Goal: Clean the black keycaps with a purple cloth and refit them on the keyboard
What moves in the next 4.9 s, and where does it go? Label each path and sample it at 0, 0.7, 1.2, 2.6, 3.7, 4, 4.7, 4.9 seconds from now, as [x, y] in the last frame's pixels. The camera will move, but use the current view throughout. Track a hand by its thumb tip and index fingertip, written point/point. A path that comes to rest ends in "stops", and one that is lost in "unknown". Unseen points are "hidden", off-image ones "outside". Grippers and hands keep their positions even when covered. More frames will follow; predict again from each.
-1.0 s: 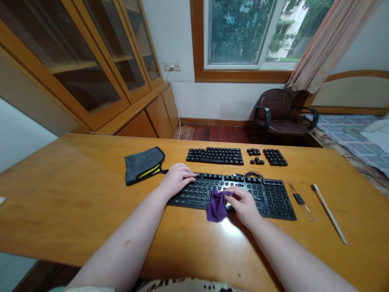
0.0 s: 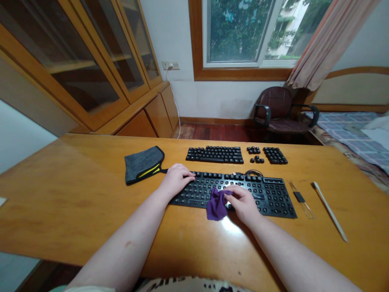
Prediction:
left hand: [195, 178]/[194, 177] [194, 178]/[193, 177] [195, 181]/[193, 181] [194, 178]/[192, 173] [207, 144]/[208, 143] stops

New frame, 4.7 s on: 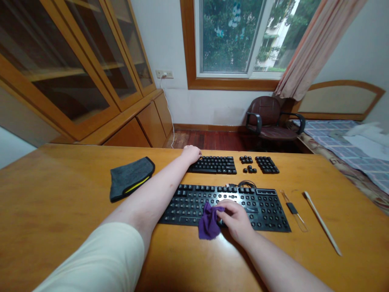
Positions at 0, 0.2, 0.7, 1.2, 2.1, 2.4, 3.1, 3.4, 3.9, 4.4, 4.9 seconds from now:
black keycap: hidden hidden [198, 150] [207, 194] [214, 207] [214, 207] [215, 207] [215, 206] [214, 205] [214, 205] [215, 208]
left hand: [202, 156]/[201, 156] [202, 156]/[202, 155] [201, 152]/[203, 150] [210, 200]/[208, 189] [214, 212]/[213, 208] [214, 212]/[213, 208] [214, 212]/[213, 207] [215, 212]/[213, 204] [212, 207]/[213, 200] [214, 210]/[215, 202] [214, 211]/[213, 208]
right hand: [217, 211]/[215, 212] [217, 211]/[214, 212] [217, 211]/[214, 211] [221, 205]/[219, 199] [217, 212]/[216, 208] [219, 210]/[218, 210] [219, 211]/[217, 210] [220, 206]/[218, 209] [220, 206]/[217, 206] [221, 204]/[217, 203] [217, 212]/[216, 210]

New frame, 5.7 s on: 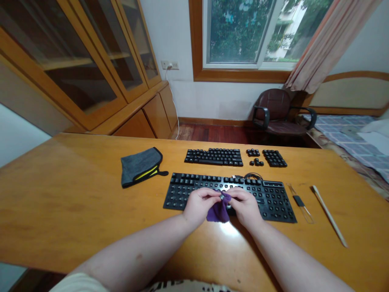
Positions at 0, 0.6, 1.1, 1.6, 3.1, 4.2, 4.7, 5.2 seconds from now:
black keycap: [222, 196] [223, 196] [223, 197] [222, 196] [218, 192] [196, 177] hidden hidden
left hand: [220, 198]/[221, 196] [219, 200]/[220, 196] [219, 200]/[223, 199] [219, 200]/[222, 197] [215, 192]/[217, 186] [197, 179]/[199, 178] [198, 183]/[199, 180] [199, 185]/[200, 183]

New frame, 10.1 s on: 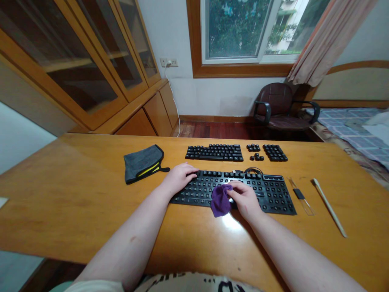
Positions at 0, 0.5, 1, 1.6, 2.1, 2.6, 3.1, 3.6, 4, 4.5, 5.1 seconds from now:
black keycap: [196, 173] hidden hidden hidden hidden hidden [202, 167] stops
black keycap: hidden hidden hidden hidden hidden hidden hidden hidden hidden [211, 142] [216, 161]
left hand: [196, 175]/[200, 171] [197, 178]/[200, 175] [197, 177]/[198, 176] [198, 181]/[199, 179] [199, 182]/[199, 180] [199, 185]/[201, 184] [200, 153]/[201, 154] [211, 145]/[211, 144] [211, 144]/[209, 144] [211, 141]/[210, 142] [216, 164]/[217, 162]

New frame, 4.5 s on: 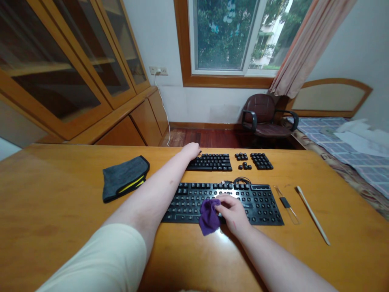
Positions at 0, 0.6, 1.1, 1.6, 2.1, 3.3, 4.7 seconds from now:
black keycap: [200, 152] [205, 174] [210, 200] stops
left hand: [201, 151]/[199, 151] [204, 177]/[206, 174] [207, 206]/[208, 197] [209, 205]/[210, 198] [207, 204]/[209, 198] [208, 205]/[211, 201] [209, 205]/[210, 202]

